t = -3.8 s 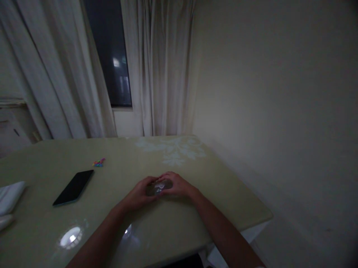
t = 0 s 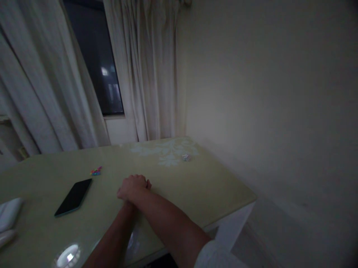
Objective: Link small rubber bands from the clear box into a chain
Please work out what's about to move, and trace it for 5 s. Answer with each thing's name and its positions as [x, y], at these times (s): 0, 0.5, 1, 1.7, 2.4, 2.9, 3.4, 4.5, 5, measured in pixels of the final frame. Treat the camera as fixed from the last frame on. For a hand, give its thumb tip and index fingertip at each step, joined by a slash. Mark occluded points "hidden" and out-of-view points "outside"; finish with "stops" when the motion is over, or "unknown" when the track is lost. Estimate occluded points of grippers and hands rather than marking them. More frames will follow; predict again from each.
clear plastic box: [187, 158] [174, 169] [157, 184] [156, 188] [146, 181] [147, 180] [147, 184] [139, 180] [140, 179]
clear lid with white decoration: [187, 156] [174, 168] [157, 183] [157, 184] [170, 172] stops
bunch of small rubber bands: hidden hidden hidden hidden [146, 180] [148, 179] hidden [148, 187] [151, 186]
right hand: [110, 198]/[119, 197] [178, 157]/[180, 153] [152, 190]/[153, 183] [158, 198]/[155, 180] [166, 177]/[171, 169] [161, 182]/[162, 172] [147, 190]/[147, 177] [146, 190]/[148, 184] [150, 187]/[151, 180]

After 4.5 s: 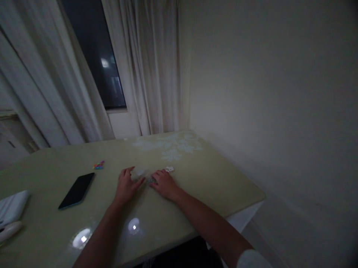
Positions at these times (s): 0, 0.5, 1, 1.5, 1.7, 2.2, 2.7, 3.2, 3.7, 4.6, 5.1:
bunch of small rubber bands: [149, 182] [153, 181] [157, 180] [156, 178] [155, 177] [156, 180] [155, 176] [155, 180] [158, 176] [155, 181] [156, 182]
left hand: [143, 176]/[135, 167] [142, 175]/[138, 171] [157, 183]/[155, 179] [157, 179]/[156, 178] [156, 179]/[155, 176] [157, 182]/[155, 178] [156, 179]/[155, 176] [159, 182]/[158, 176] [155, 178]/[154, 175] [158, 183]/[156, 181] [155, 178]/[155, 176]
right hand: [148, 185]/[150, 179] [152, 182]/[152, 175] [159, 186]/[157, 178] [158, 178]/[155, 177] [158, 175]/[155, 175] [158, 181]/[155, 176] [158, 176]/[153, 174] [157, 182]/[154, 178] [164, 172]/[160, 171] [157, 184]/[156, 181] [159, 184]/[154, 179]

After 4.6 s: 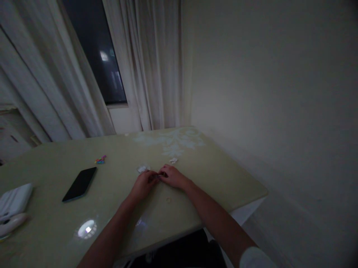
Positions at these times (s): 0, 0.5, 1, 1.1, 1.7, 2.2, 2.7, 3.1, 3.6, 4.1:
left hand: [159, 178]/[158, 176] [157, 173]/[156, 171] [159, 177]/[159, 175] [159, 178]/[159, 174] [158, 182]/[158, 175] [161, 178]/[159, 179] [157, 176]/[159, 174] [148, 187]/[155, 176] [160, 181]/[161, 182] [153, 179]/[159, 176]
right hand: [159, 179]/[158, 176] [161, 179]/[156, 174] [166, 203]/[165, 190] [163, 201]/[162, 187] [159, 183]/[158, 177] [159, 181]/[158, 180] [160, 176]/[157, 174] [161, 182]/[157, 175] [162, 182]/[159, 181] [159, 176]/[155, 174]

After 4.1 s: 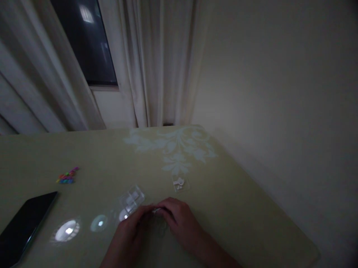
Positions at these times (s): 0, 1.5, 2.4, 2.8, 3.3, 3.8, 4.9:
left hand: [148, 218]/[156, 209] [149, 224]/[155, 215] [150, 225]/[154, 222] [150, 224]/[152, 223] [151, 225]/[151, 226] [153, 224]/[152, 225] [151, 232]/[156, 226]
right hand: [158, 212]/[152, 210] [159, 219]/[152, 216] [160, 216]/[151, 209] [162, 214]/[153, 211] [163, 213]/[157, 217] [159, 220]/[151, 221] [160, 226]/[159, 229]

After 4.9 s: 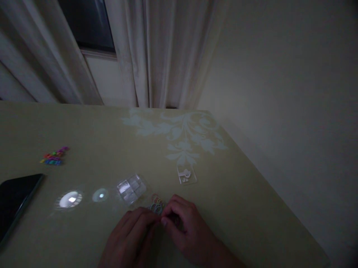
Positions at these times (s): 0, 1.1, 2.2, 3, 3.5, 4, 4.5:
bunch of small rubber bands: [157, 206] [161, 209] [174, 198] [156, 204] [159, 191] [162, 199] [163, 198]
left hand: [153, 227]/[159, 221] [152, 215]/[156, 217] [172, 198]/[166, 187] [151, 206]/[150, 193] [163, 192]/[160, 188] [158, 191]/[158, 182] [123, 200]/[121, 198]
right hand: [163, 221]/[163, 225] [166, 204]/[165, 207] [185, 213]/[183, 199] [166, 220]/[164, 198] [161, 195]/[158, 195] [170, 189]/[160, 183] [164, 205]/[164, 186]

